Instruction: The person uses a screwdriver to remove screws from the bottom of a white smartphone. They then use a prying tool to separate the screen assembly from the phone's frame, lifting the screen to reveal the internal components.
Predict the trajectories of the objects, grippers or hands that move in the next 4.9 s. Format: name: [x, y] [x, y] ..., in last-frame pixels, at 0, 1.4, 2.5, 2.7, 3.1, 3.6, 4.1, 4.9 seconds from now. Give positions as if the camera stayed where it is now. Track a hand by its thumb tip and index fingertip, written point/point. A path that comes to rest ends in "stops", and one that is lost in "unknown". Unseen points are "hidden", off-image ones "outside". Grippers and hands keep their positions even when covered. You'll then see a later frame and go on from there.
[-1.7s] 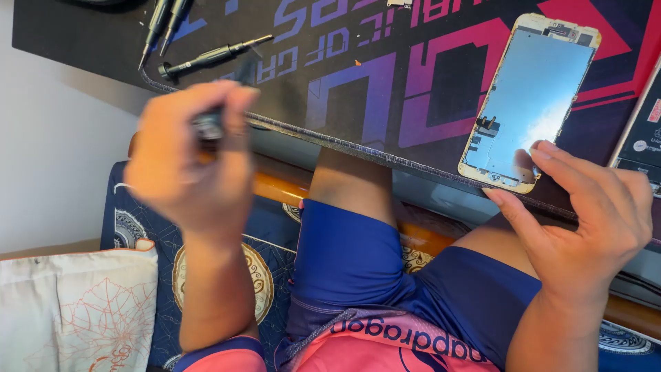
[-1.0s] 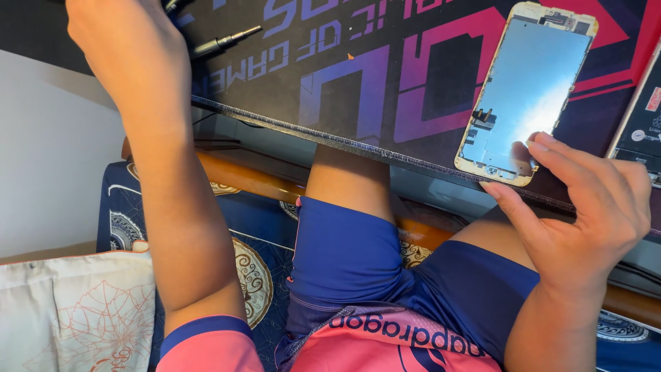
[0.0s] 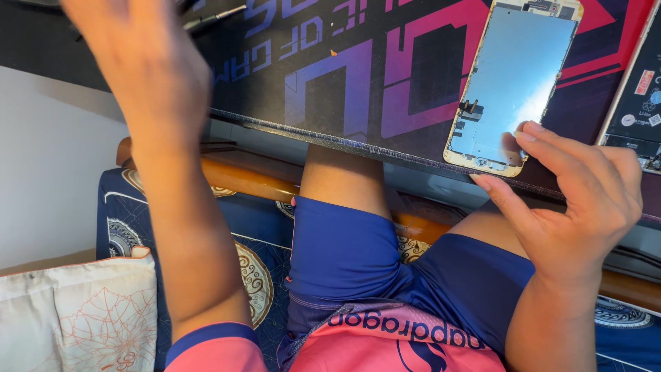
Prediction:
black precision screwdriver: [196, 25] [406, 223] [484, 191] [503, 213] [471, 193] [307, 143] [290, 70] [445, 163]
left hand: [141, 11]/outside [490, 186]/[464, 180] [514, 152]/[489, 130] [527, 158]/[510, 149] [535, 190]/[563, 192] [369, 104]/[291, 30] [331, 53]/[309, 40] [508, 142]/[488, 154]
right hand: [472, 165]/[523, 135] [481, 170]/[523, 139] [487, 168]/[520, 138] [492, 165]/[519, 136] [490, 162]/[518, 131] [480, 162]/[522, 135] stops

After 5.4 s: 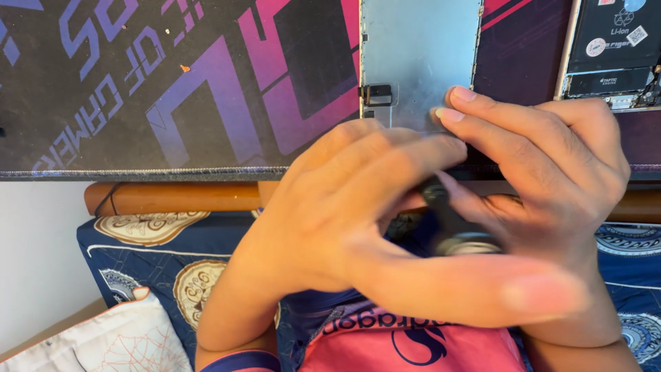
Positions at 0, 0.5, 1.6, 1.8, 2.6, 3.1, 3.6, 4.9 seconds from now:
black precision screwdriver: [444, 209] [427, 200] [106, 129] [124, 130] [150, 210] [431, 197] [440, 193] [440, 192]
left hand: [429, 182]/[455, 158] [506, 235]/[497, 240] [123, 91]/[118, 76] [136, 114]/[138, 87] [236, 187]/[87, 134] [445, 196]/[417, 212] [441, 182]/[454, 212] [460, 188]/[438, 179]
right hand: [443, 158]/[445, 105] [439, 168]/[442, 112] [413, 153]/[457, 113] [413, 153]/[457, 115] [406, 155]/[446, 107] [421, 188]/[450, 112] [433, 185]/[448, 109] [443, 185]/[445, 110]

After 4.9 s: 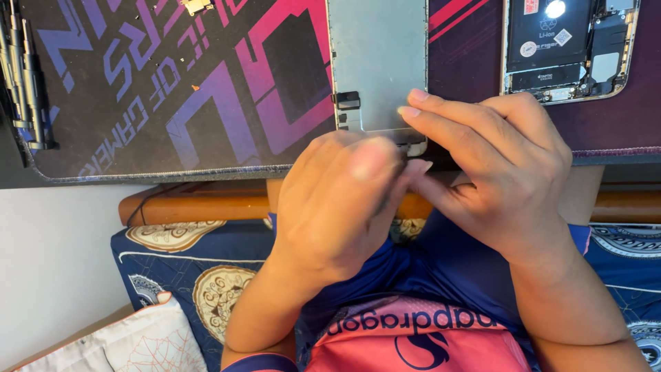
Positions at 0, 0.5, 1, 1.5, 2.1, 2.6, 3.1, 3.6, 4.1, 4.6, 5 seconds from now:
black precision screwdriver: [395, 170] [149, 141] [188, 148] [176, 190] [398, 221] [420, 212] [125, 97] [319, 240] [389, 218] [279, 144] [253, 105]
left hand: [411, 167]/[391, 159] [162, 117]/[157, 99] [193, 121]/[177, 120] [185, 181]/[188, 146] [383, 156]/[389, 156] [391, 149]/[393, 149] [108, 94]/[129, 89] [339, 177]/[334, 165] [337, 184]/[389, 157] [295, 93]/[276, 86] [243, 117]/[232, 83]
right hand: [403, 168]/[407, 107] [385, 157]/[416, 114] [388, 134]/[421, 113] [386, 152]/[417, 114] [402, 159]/[416, 115] [394, 182]/[415, 112] [393, 160]/[409, 118] [390, 159]/[412, 114] [385, 164]/[408, 111] [384, 165]/[413, 111] [384, 165]/[420, 110]

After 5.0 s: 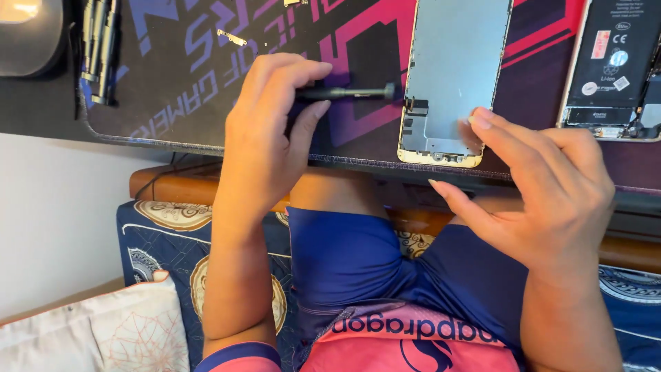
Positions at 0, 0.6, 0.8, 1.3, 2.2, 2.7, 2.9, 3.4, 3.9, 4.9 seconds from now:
white phone screen assembly: [454, 70] [455, 73] [452, 71] [454, 72] [458, 75] [452, 77] [453, 77] [452, 80] [445, 76] [447, 91]
black precision screwdriver: [333, 93] [335, 99] [214, 65] [124, 52] [124, 52] [124, 52] [124, 52] [124, 52] hidden hidden
left hand: [318, 103]/[323, 69] [309, 102]/[307, 94] [178, 71]/[191, 74] [301, 117]/[323, 136] [441, 155]/[443, 156] [432, 154]/[442, 152] [430, 153]/[441, 153] [427, 154]/[447, 149] [433, 170]/[439, 163] [432, 169]/[446, 153]
right hand: [434, 169]/[483, 124] [431, 171]/[480, 123] [432, 169]/[479, 123] [435, 169]/[487, 120] [450, 181]/[484, 123] [447, 176]/[480, 120] [448, 176]/[479, 120] [453, 177]/[482, 124] [439, 173]/[453, 137] [459, 170]/[472, 153]

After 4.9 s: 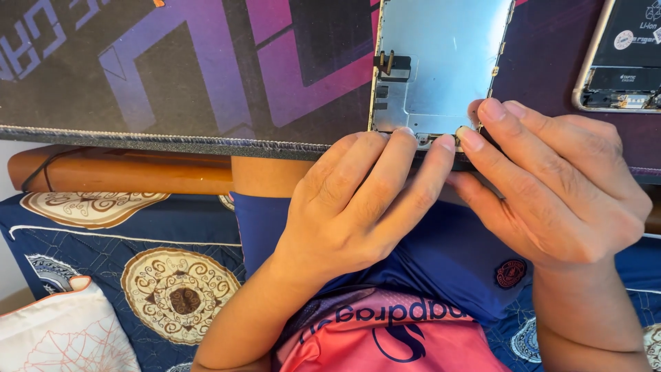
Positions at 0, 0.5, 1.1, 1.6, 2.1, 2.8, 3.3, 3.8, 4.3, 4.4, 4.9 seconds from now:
white phone screen assembly: [439, 46] [437, 44] [439, 44] [456, 50] [452, 50] [443, 47] [438, 44] [452, 34] [475, 70] [505, 42] [492, 62]
left hand: [427, 165]/[445, 142] [440, 166]/[447, 147] [465, 166]/[453, 138] [496, 141]/[471, 138] [481, 147]/[460, 143] [448, 155]/[448, 145] [416, 150]/[422, 140] [419, 170]/[412, 165] [391, 197]/[378, 181] [388, 189]/[373, 160] [367, 203]/[348, 186]
right hand: [453, 159]/[469, 136] [452, 160]/[467, 131] [456, 152]/[471, 129] [470, 158]/[482, 131] [476, 147]/[476, 132] [466, 143]/[458, 140] [446, 138]/[442, 141] [438, 171]/[454, 159] [433, 166]/[447, 166] [464, 146]/[491, 148] [469, 179]/[484, 177]

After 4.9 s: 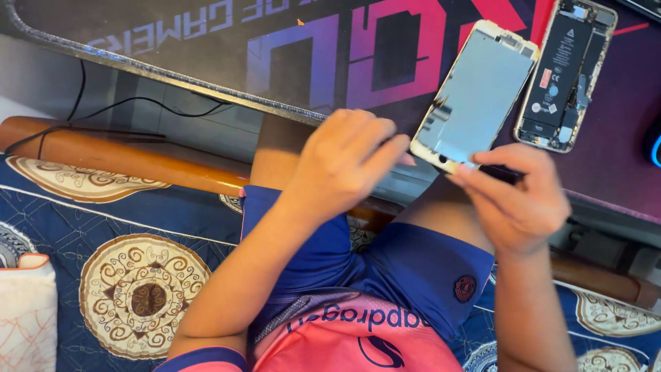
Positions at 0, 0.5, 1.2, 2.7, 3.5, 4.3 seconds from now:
white phone screen assembly: [475, 97] [463, 100] [437, 111] [490, 109] [495, 110] [496, 110]
black precision screwdriver: hidden outside hidden [444, 248] [592, 179] [603, 171]
left hand: [413, 147]/[397, 142] outside unknown
right hand: [455, 171]/[467, 166] [440, 156]/[461, 123] [418, 156]/[435, 117] [489, 167]/[513, 151] [508, 172]/[508, 137] [518, 171]/[506, 134]

